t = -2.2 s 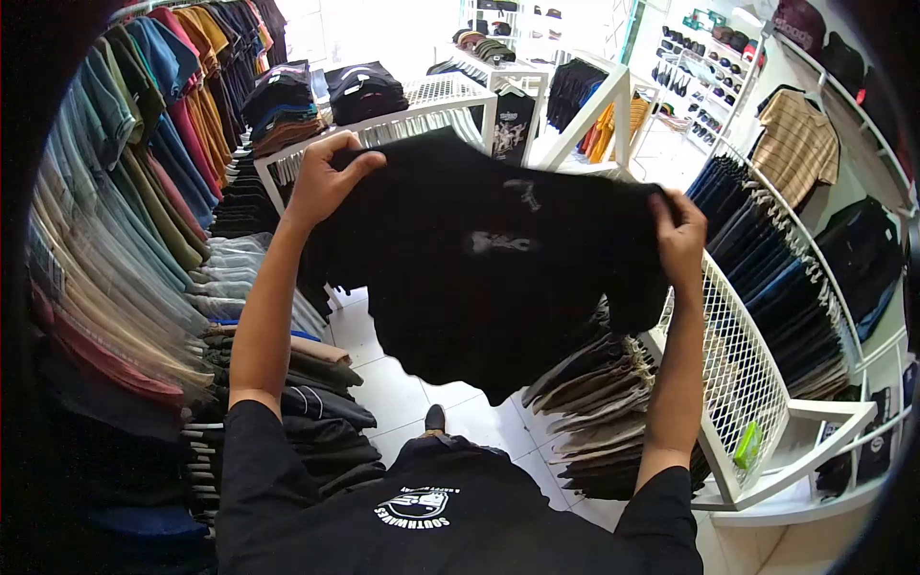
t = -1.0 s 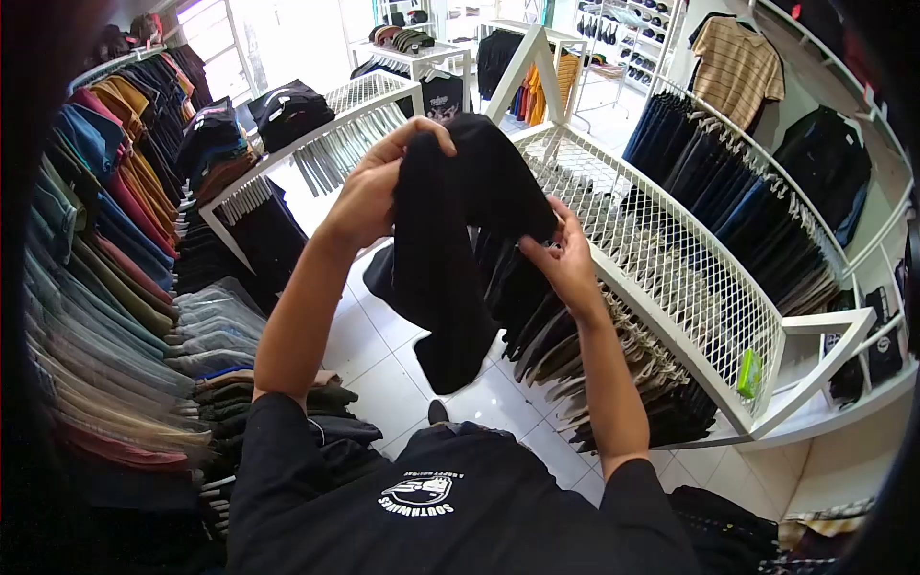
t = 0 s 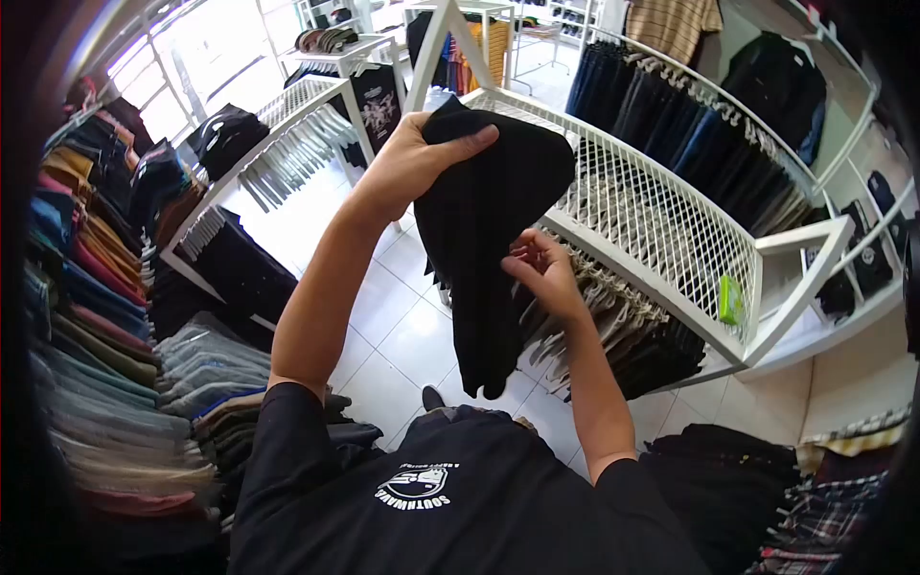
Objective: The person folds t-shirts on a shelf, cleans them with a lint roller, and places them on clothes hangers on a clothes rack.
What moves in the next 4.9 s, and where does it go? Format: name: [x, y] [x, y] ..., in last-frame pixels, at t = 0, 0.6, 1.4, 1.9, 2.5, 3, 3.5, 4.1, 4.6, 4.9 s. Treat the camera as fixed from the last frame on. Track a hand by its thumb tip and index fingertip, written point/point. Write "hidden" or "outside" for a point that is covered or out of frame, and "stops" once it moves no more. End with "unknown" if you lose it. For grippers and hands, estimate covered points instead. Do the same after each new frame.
black t-shirt with blue oval logo: [482, 223] [408, 210] [556, 251] [602, 130] [591, 201] [586, 178] [561, 182] [541, 180] [552, 189] [543, 167]
left hand: [493, 136]/[489, 142] [319, 56]/[327, 53] [365, 67]/[370, 66] outside [557, 72]/[550, 77] [504, 57]/[506, 66] [484, 123]/[475, 130] [469, 98]/[472, 113] [498, 101]/[491, 106] [502, 90]/[492, 90]
right hand: [503, 264]/[509, 240] [527, 300]/[527, 286] [742, 300]/[746, 294] [798, 190]/[797, 194] [717, 194]/[720, 201] [723, 219]/[729, 217] [634, 198]/[642, 188] [528, 145]/[540, 141] [532, 147]/[530, 145] [531, 144]/[530, 141]

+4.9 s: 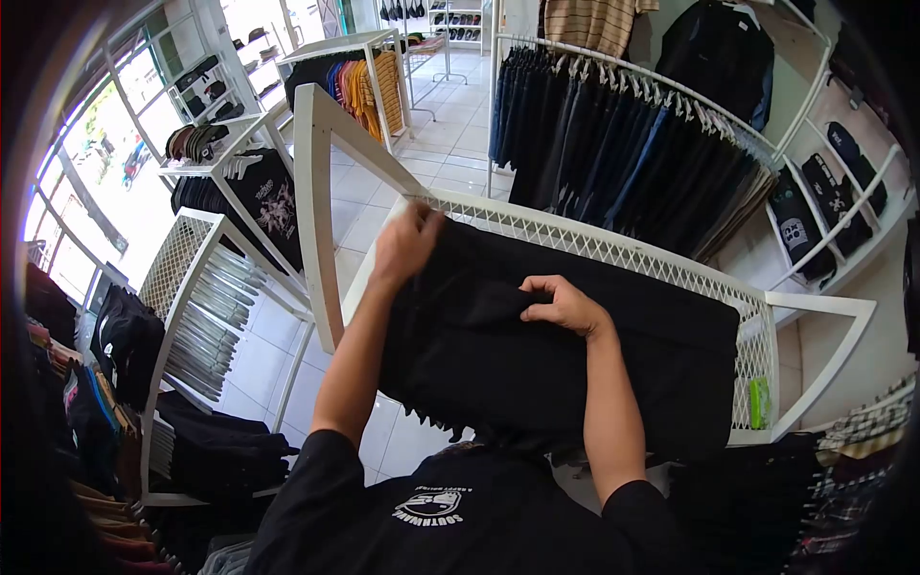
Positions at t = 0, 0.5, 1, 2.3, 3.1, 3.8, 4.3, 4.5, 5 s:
black t-shirt with blue oval logo: [546, 345] [545, 336] [548, 339] [549, 319] [563, 317] [569, 291] [541, 303] stops
left hand: [445, 217]/[425, 211] [448, 250]/[436, 215] [474, 249]/[466, 223] [425, 411]/[409, 389] [370, 446]/[412, 437] [442, 204]/[473, 201] [385, 331]/[367, 319] [382, 327]/[368, 314] [440, 337]/[421, 307]
right hand: [522, 317]/[518, 307] [530, 262]/[533, 254] [495, 274]/[515, 242] [558, 431]/[576, 403] [684, 445]/[700, 430] [746, 353]/[754, 339] [578, 291]/[591, 269] [515, 264]/[538, 246] [520, 272]/[539, 263]

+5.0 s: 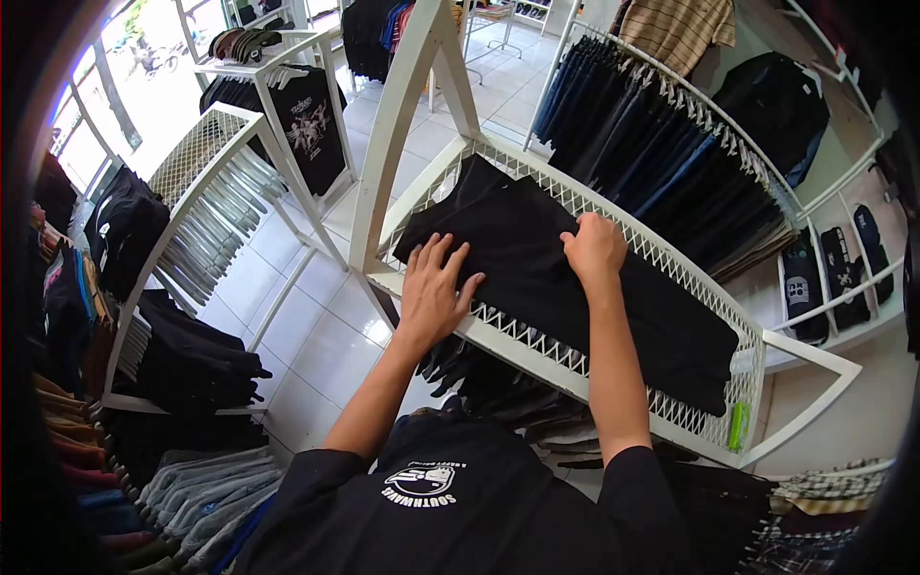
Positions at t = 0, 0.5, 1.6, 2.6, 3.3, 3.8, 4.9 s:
black t-shirt with blue oval logo: [558, 280] [564, 292] [564, 292] [564, 293] [549, 267] [508, 263] [606, 196]
left hand: [478, 278]/[467, 243] [455, 271]/[446, 238] [673, 397]/[678, 361] [712, 416]/[715, 409] [508, 255]/[501, 265] [407, 230]/[397, 237] [610, 273]/[598, 236]
right hand: [565, 237]/[583, 235] [605, 318]/[616, 296] [729, 395]/[741, 388] [724, 331]/[732, 328] [607, 179]/[607, 181] [485, 152]/[498, 158] [753, 157]/[757, 138]

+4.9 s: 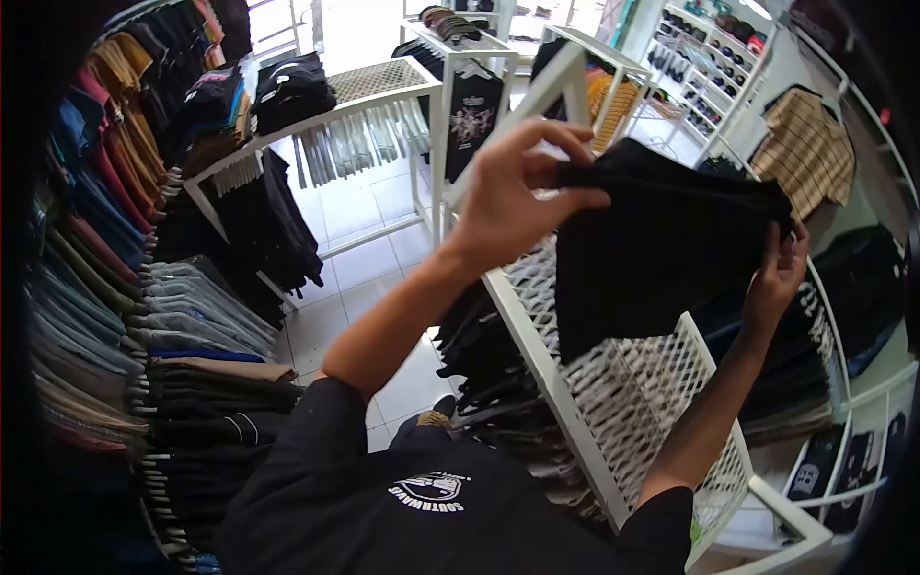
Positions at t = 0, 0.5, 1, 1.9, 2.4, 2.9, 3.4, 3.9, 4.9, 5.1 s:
black t-shirt with blue oval logo: [654, 244] [646, 285] [609, 331] [580, 319] [579, 317] [586, 311] [589, 311] [592, 321] [344, 249] [282, 214]
left hand: [591, 200]/[582, 159] [637, 185]/[645, 141] [560, 387]/[576, 364] [594, 245]/[593, 222] [569, 225]/[558, 214] [561, 209]/[555, 205] [567, 210]/[549, 198] [569, 289]/[532, 254] [300, 233]/[309, 209] [247, 205]/[257, 189]
right hand: [772, 225]/[782, 213] [759, 249]/[771, 234] [688, 386]/[689, 361] [598, 244]/[599, 229] [628, 236]/[632, 234] [648, 231]/[651, 236] [641, 238]/[650, 242] [634, 296]/[643, 300] [382, 222]/[398, 207] [312, 183]/[329, 173]

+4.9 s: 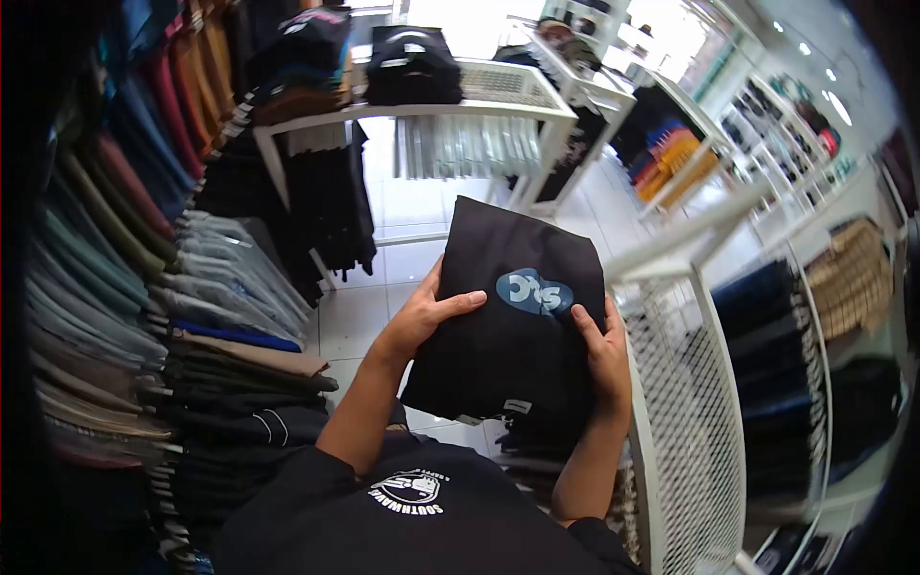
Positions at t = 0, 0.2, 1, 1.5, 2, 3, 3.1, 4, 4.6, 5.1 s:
black t-shirt with blue oval logo: [515, 316] [432, 243] [416, 53] [413, 55] [413, 61] stops
left hand: [482, 295]/[476, 251] [393, 219]/[394, 191] [394, 30]/[390, 24] [384, 40]/[364, 42] [391, 35]/[369, 39] [379, 45]/[368, 41] [387, 24]/[380, 17] [406, 33]/[398, 30] [402, 46]/[396, 44] [372, 112]/[369, 99]
right hand: [575, 306]/[580, 284] [493, 223]/[502, 210] [459, 33]/[467, 31] [455, 44]/[454, 52] [448, 39]/[458, 44] [451, 52]/[461, 49] [449, 30]/[459, 26] [419, 33]/[429, 32] [422, 49]/[430, 45] [439, 90]/[443, 81]

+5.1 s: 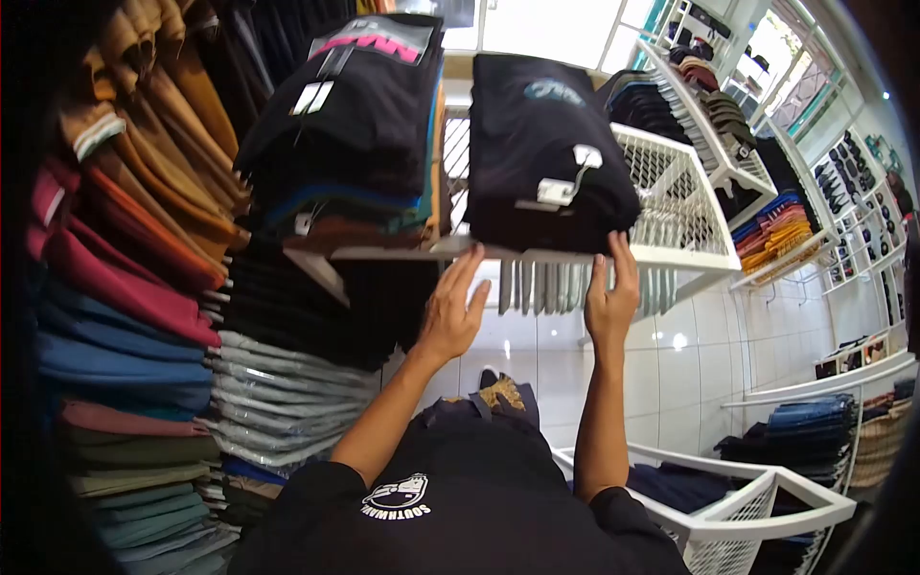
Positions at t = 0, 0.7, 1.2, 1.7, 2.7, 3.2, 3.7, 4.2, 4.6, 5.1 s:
black t-shirt with red print: hidden hidden hidden hidden [447, 300] [475, 301] [471, 306] [488, 375] [514, 505] outside
white clothes hanger: hidden hidden hidden hidden hidden hidden hidden [504, 343] [555, 466] outside
left hand: [484, 284]/[478, 246] [419, 315]/[414, 287] [407, 318]/[408, 285] [405, 324]/[396, 280] [430, 288]/[410, 266] [450, 294]/[439, 260] [459, 306]/[434, 272] [469, 368]/[459, 325] [544, 466]/[551, 456] outside
right hand: [602, 259]/[609, 233] [437, 297]/[446, 289] [429, 288]/[445, 282] [413, 298]/[443, 278] [448, 290]/[452, 279] [473, 292]/[478, 285] [469, 312]/[476, 303] [510, 428]/[514, 422] [574, 550]/[580, 541] outside

